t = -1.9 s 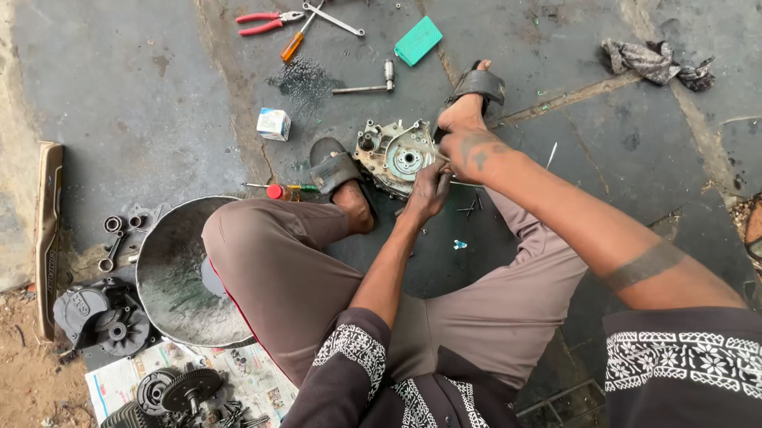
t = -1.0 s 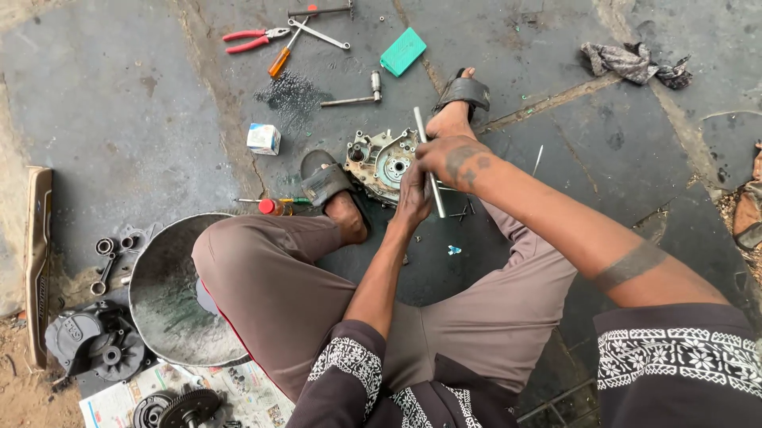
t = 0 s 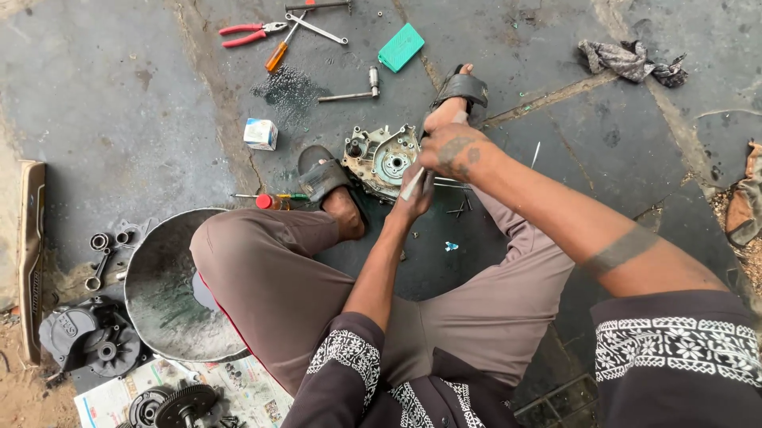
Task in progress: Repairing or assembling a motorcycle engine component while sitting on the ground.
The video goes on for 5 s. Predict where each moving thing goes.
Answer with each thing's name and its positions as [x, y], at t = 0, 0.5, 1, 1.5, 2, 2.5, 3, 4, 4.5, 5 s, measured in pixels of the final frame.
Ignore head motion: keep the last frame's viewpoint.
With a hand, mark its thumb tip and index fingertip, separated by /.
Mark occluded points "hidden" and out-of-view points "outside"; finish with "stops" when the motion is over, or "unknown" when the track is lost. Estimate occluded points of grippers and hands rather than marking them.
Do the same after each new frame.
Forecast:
T-handle socket wrench: [431, 159] [437, 156] [437, 159] [440, 157] [427, 154] [436, 151] [441, 151] [438, 149] [437, 149] [433, 143]
right hand: [433, 164]/[435, 162] [431, 166]/[432, 148] [422, 162]/[454, 172] [430, 152]/[457, 163] [435, 129]/[430, 129] [441, 153]/[445, 144] [444, 159]/[441, 154] [432, 151]/[451, 147] [430, 150]/[447, 133] [441, 134]/[446, 134]

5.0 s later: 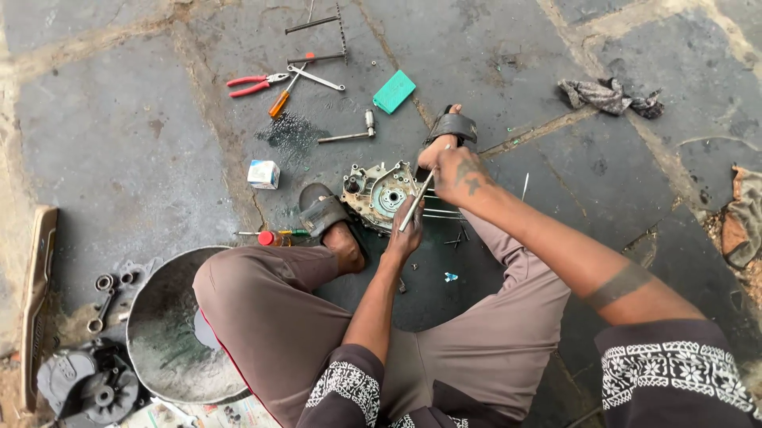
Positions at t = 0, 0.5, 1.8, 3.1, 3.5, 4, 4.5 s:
T-handle socket wrench: [425, 187] [422, 184] [426, 181] [424, 190] [418, 185] [393, 195] [360, 195]
left hand: [421, 202]/[418, 206] [420, 198]/[418, 200] [420, 202]/[418, 197] [423, 200]/[421, 198] [421, 202]/[419, 199] [402, 203]/[404, 207] [385, 192]/[391, 202]
right hand: [431, 178]/[436, 178] [429, 185]/[427, 183] [426, 182]/[426, 177] [428, 197]/[415, 189] [425, 192]/[423, 185] [409, 244]/[409, 236] [414, 247]/[413, 244]

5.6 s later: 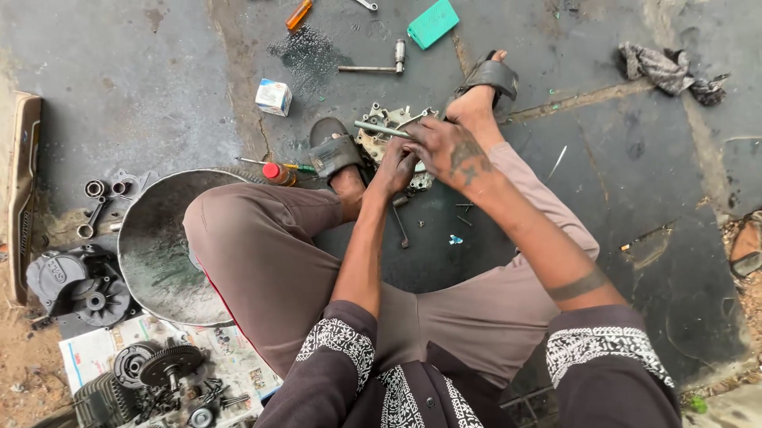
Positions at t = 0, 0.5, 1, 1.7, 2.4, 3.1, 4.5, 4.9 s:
T-handle socket wrench: [405, 136] [414, 129] [414, 135] [407, 136] [419, 135] [414, 136] [421, 132] [422, 133]
left hand: [417, 153]/[420, 149] [418, 151]/[421, 150] [415, 143]/[416, 140] [417, 144]/[417, 149] [420, 142]/[425, 138] [418, 143]/[416, 145] [423, 136]/[420, 131] [427, 132]/[422, 139]
right hand: [411, 150]/[405, 135] [413, 145]/[414, 129] [422, 138]/[414, 136] [415, 142]/[413, 137] [428, 146]/[426, 139] [428, 130]/[436, 123] [413, 128]/[451, 122] [460, 148]/[436, 124]

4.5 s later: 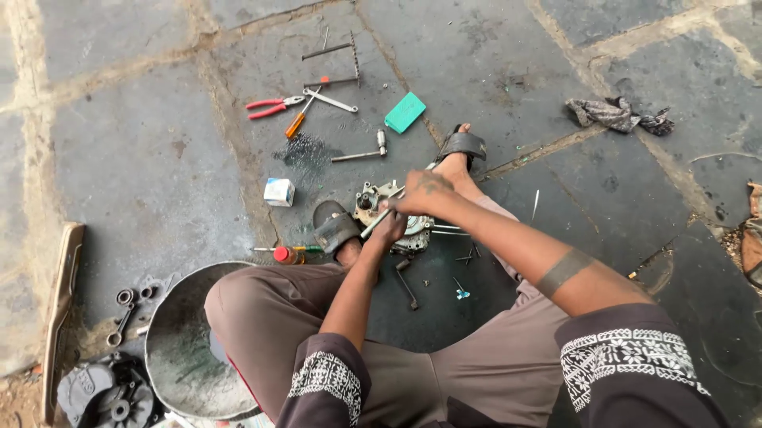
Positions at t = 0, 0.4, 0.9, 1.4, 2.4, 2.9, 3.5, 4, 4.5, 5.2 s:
T-handle socket wrench: [396, 202] [401, 205] [402, 192] [407, 199] [391, 170] [395, 169] [379, 197] [401, 197] [393, 203] [403, 199]
left hand: [403, 208]/[400, 205] [404, 203]/[402, 210] [406, 192]/[399, 205] [413, 194]/[404, 211] [401, 167]/[399, 161] [393, 184]/[391, 178] [392, 206]/[390, 207] [404, 199]/[400, 205] [403, 201]/[398, 211] [408, 204]/[401, 210]
right hand: [384, 196]/[415, 188] [418, 200]/[396, 186] [434, 227]/[416, 211] [523, 265]/[512, 250] [541, 281]/[538, 267] [469, 225]/[470, 210] [389, 202]/[384, 193] [392, 207]/[418, 194] [390, 181]/[412, 179] [392, 190]/[419, 194]

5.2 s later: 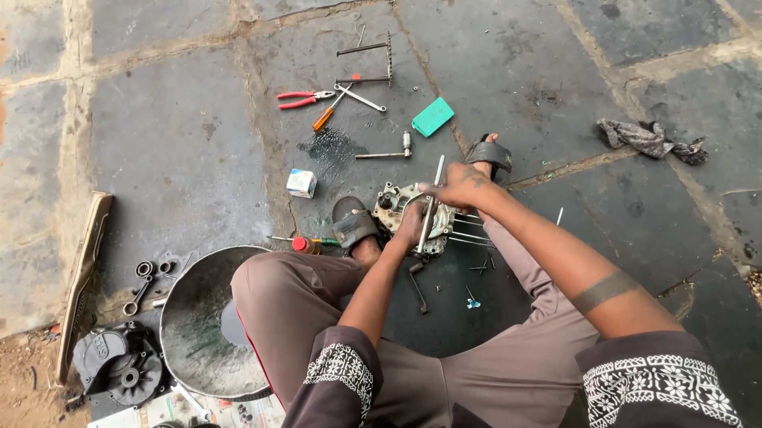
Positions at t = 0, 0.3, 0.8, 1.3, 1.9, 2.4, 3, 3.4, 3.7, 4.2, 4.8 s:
right hand: [424, 193]/[450, 200] [437, 204]/[433, 201] [429, 212]/[443, 205] [415, 195]/[444, 195] [417, 199]/[443, 194] [418, 194]/[434, 190] [420, 202]/[417, 189] [419, 207]/[416, 207] [418, 210]/[431, 194] [415, 202]/[427, 186] [414, 203]/[438, 195]

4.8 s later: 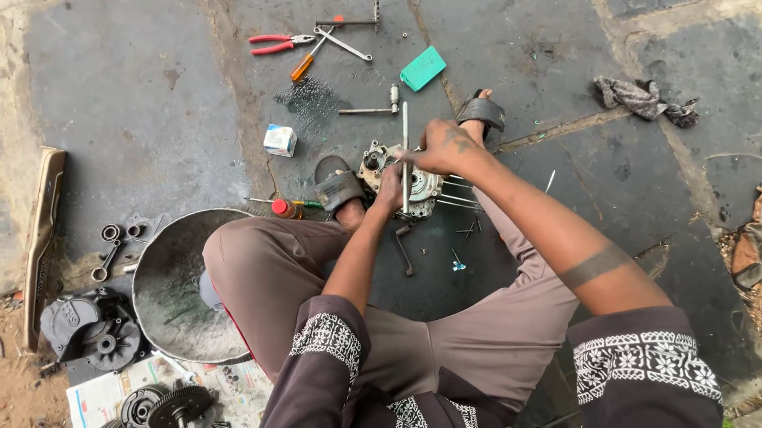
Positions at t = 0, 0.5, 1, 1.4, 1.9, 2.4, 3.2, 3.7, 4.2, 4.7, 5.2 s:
T-handle socket wrench: [405, 159] [403, 157] [396, 161] [398, 160] [413, 165] [400, 169] [371, 165] [342, 169] [353, 156] [345, 164] [349, 173]
long dark bolt: [455, 254] [455, 254] [455, 254] [455, 254] [455, 254] [455, 254] [455, 254] [455, 254] [444, 262] [445, 260] [462, 235]
left hand: [409, 174]/[405, 172] [406, 172]/[405, 175] [404, 168]/[403, 173] [402, 174]/[400, 176] [409, 181]/[407, 174] [404, 178]/[402, 180] [384, 172]/[386, 188] [353, 158]/[365, 179] [366, 171]/[366, 187] [360, 181]/[359, 194] [363, 188]/[359, 202]
right hand: [401, 161]/[427, 152] [401, 154]/[403, 141] [404, 162]/[400, 155] [401, 171]/[412, 163] [405, 167]/[431, 154] [395, 163]/[426, 158] [395, 223]/[396, 212] [393, 226]/[390, 226] [447, 264]/[452, 262] [443, 277]/[445, 269] [453, 251]/[456, 251]

